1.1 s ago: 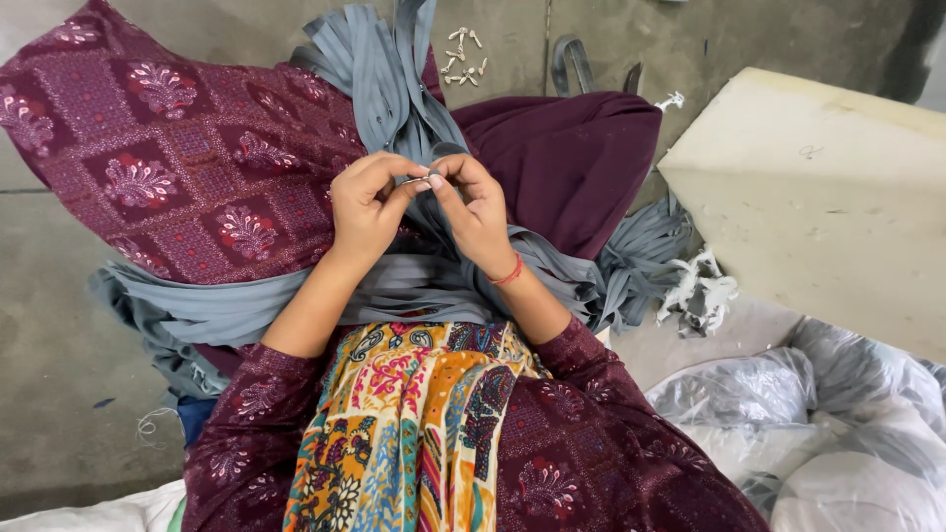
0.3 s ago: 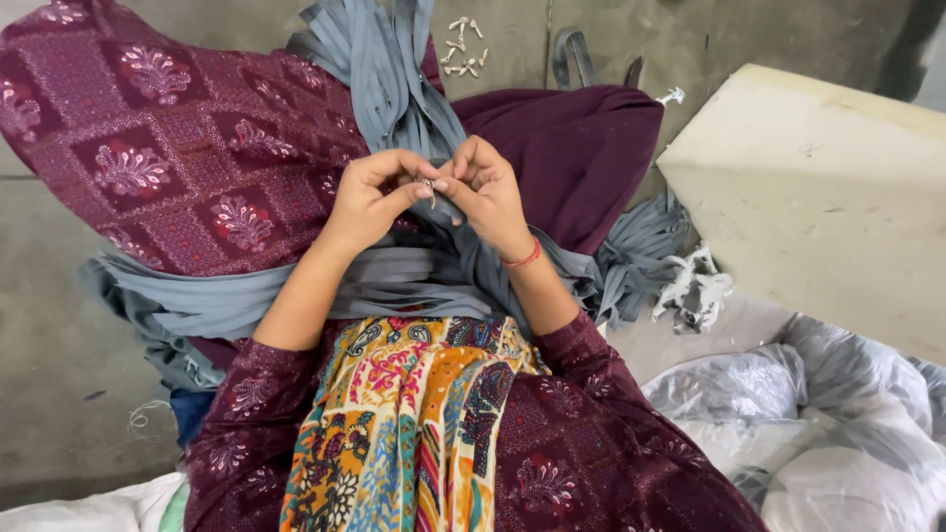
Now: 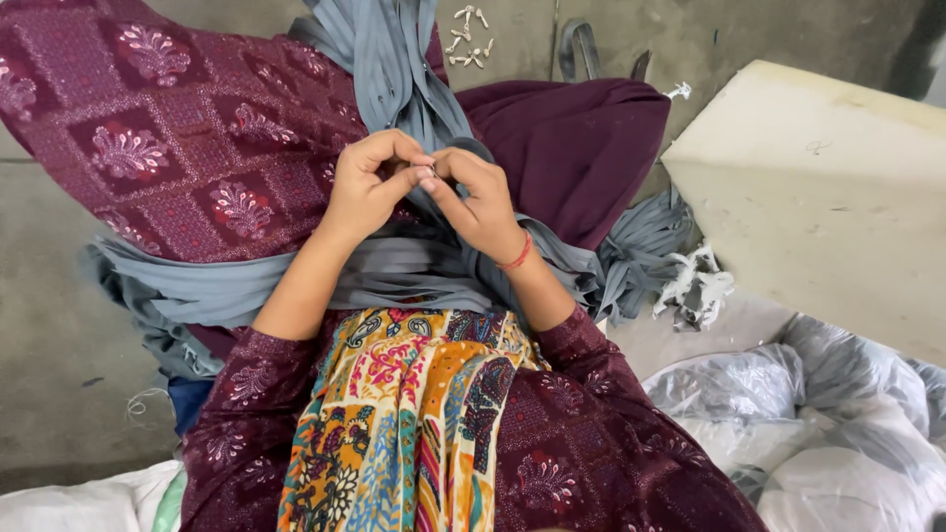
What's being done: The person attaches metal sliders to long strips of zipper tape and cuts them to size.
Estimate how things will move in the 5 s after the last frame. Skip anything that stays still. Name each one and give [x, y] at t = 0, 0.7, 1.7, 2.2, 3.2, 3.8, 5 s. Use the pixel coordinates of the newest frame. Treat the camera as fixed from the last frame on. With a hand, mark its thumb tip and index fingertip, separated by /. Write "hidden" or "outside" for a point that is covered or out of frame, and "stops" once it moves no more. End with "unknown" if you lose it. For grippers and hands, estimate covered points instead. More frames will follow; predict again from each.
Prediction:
grey zipper tape strip: [432, 168] [447, 181] [449, 190] [392, 153] [366, 177] [419, 142] [417, 156]
small metal zipper slider: [429, 168] [445, 189] [451, 194] [474, 198] [460, 182] hidden hidden
left hand: [425, 171]/[422, 166] [444, 196]/[450, 163] [451, 203]/[443, 189] [304, 102]/[296, 113] [277, 202]/[286, 196] [407, 147]/[395, 169] [418, 160]/[422, 152]
right hand: [426, 178]/[438, 180] [456, 191]/[467, 214] [457, 193]/[465, 210] [481, 198]/[486, 215] [465, 185]/[465, 181] [445, 167]/[448, 137] [462, 79]/[464, 73]

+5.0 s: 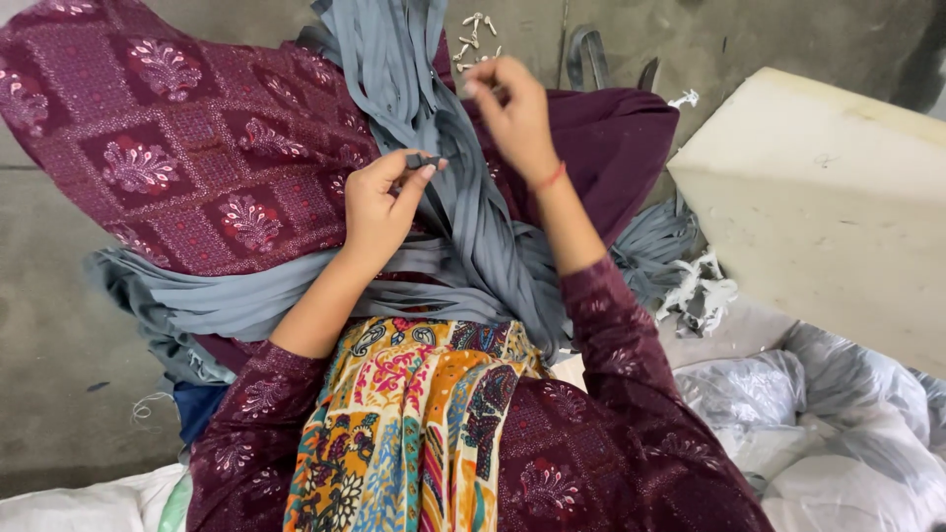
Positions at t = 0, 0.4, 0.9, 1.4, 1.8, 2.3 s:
grey zipper tape strip: [426, 163] [425, 161] [439, 165] [452, 190] [398, 176] [374, 164]
small metal zipper slider: hidden [486, 65] [486, 64] [467, 96] [450, 127] [424, 172]
left hand: [427, 167]/[431, 159] [427, 166]/[425, 162] [442, 172]/[442, 155] [447, 193]/[447, 173] [383, 179]/[377, 173] [338, 166]/[328, 165]
right hand: [471, 85]/[473, 79] [487, 65]/[494, 60] [492, 76]/[492, 67] [474, 182]/[468, 168] [434, 188]/[429, 175] [430, 186]/[420, 170]

